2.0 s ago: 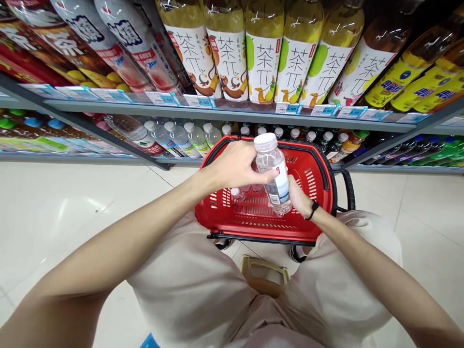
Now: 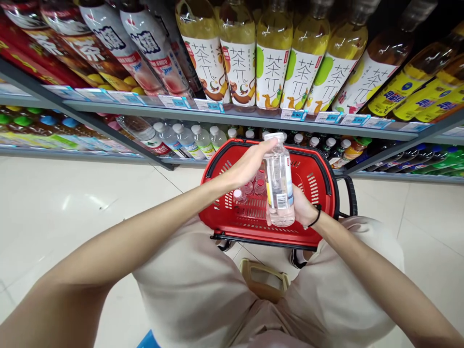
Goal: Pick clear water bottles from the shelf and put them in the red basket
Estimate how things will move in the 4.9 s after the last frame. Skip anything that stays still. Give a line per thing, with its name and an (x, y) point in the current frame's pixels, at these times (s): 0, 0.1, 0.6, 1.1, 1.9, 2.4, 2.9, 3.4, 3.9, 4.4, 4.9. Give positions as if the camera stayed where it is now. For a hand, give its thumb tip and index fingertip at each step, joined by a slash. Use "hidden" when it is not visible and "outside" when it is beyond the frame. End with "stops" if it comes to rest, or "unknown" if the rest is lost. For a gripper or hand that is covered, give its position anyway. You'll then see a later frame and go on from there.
clear soda water bottle with white cap and yellow label: (279, 181) (279, 179) (270, 152) (269, 175) (247, 199) (249, 198) (250, 200) stops
clear soda water bottle with white cap and yellow label: hidden hidden hidden hidden hidden hidden hidden hidden hidden (265, 146) (266, 171)
left hand: (282, 143)/(285, 160) (278, 138)/(283, 156) (252, 117)/(256, 133) (264, 152)/(259, 160) (251, 204)/(251, 202) (251, 203)/(251, 199) (255, 204)/(258, 203) unknown
right hand: (278, 180)/(266, 199) (279, 179)/(267, 198) (298, 158)/(281, 173) (286, 183)/(286, 181) unknown

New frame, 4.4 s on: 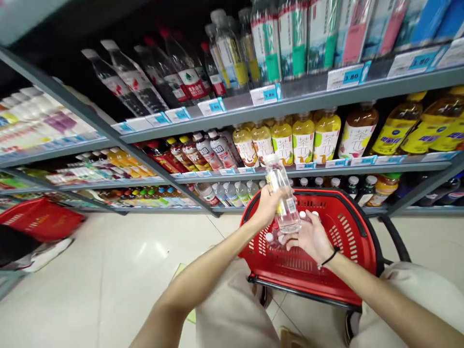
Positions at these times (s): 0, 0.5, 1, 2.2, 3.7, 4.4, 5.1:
clear soda water bottle with white cap and yellow label: (282, 194) (287, 212) (282, 206) (276, 206) (276, 213) (275, 208) (277, 201)
left hand: (291, 186)/(286, 185) (294, 201)/(290, 191) (282, 189)/(281, 181) (255, 174)/(269, 181) (257, 178)/(273, 188) (262, 180)/(273, 183) (264, 176)/(265, 174)
right hand: (301, 209)/(280, 225) (296, 219)/(278, 233) (291, 216)/(279, 229) (292, 219)/(284, 225) (282, 241)/(288, 222) (286, 231)/(283, 230) (291, 221)/(287, 223)

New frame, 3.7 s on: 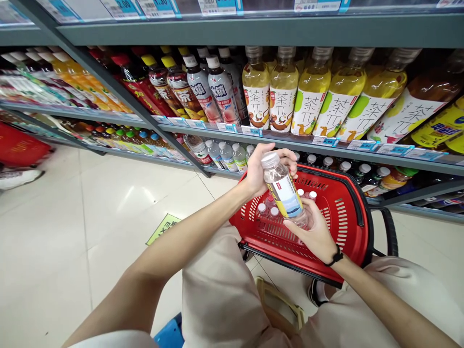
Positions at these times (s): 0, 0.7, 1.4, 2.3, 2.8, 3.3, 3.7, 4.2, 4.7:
clear soda water bottle with white cap and yellow label: (284, 190) (286, 185) (289, 177) (289, 177) (289, 177) (295, 179) (296, 181) (294, 180) (289, 179)
left hand: (275, 141)/(293, 161) (281, 145)/(293, 154) (284, 141)/(284, 139) (284, 142)/(280, 142) (282, 139)/(279, 144) (286, 143)/(285, 145) (285, 147)/(283, 144) (280, 144)/(278, 146) (274, 140)/(274, 144)
right hand: (284, 222)/(294, 202) (297, 214)/(289, 211) (305, 204)/(296, 204) (314, 196)/(296, 212) (308, 200)/(303, 204) (323, 192)/(303, 211) (322, 192)/(305, 213) (310, 204)/(311, 199) (301, 211)/(318, 192)

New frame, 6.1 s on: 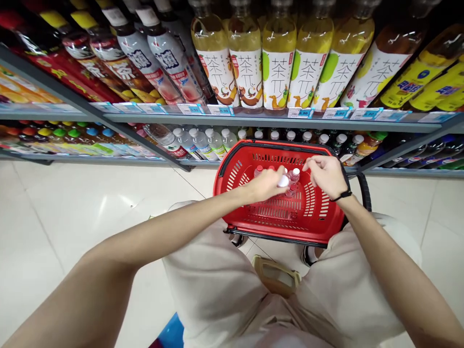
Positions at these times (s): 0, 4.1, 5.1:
clear soda water bottle with white cap and yellow label: (281, 189) (271, 201) (271, 201)

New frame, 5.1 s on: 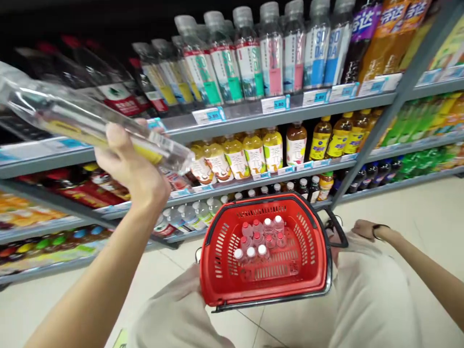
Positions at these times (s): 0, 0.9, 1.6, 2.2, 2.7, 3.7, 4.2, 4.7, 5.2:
clear soda water bottle with white cap and yellow label: (98, 124) (247, 222) (242, 222) (242, 227) (244, 225) (241, 228) (241, 229) (246, 222) (253, 219)
left hand: (115, 131)/(122, 127) (243, 214)/(245, 205) (234, 214)/(238, 204) (236, 221)/(237, 206) (237, 222)/(239, 208) (234, 230)/(238, 211) (225, 210)/(235, 205) (229, 200)/(238, 203) (232, 200)/(239, 207)

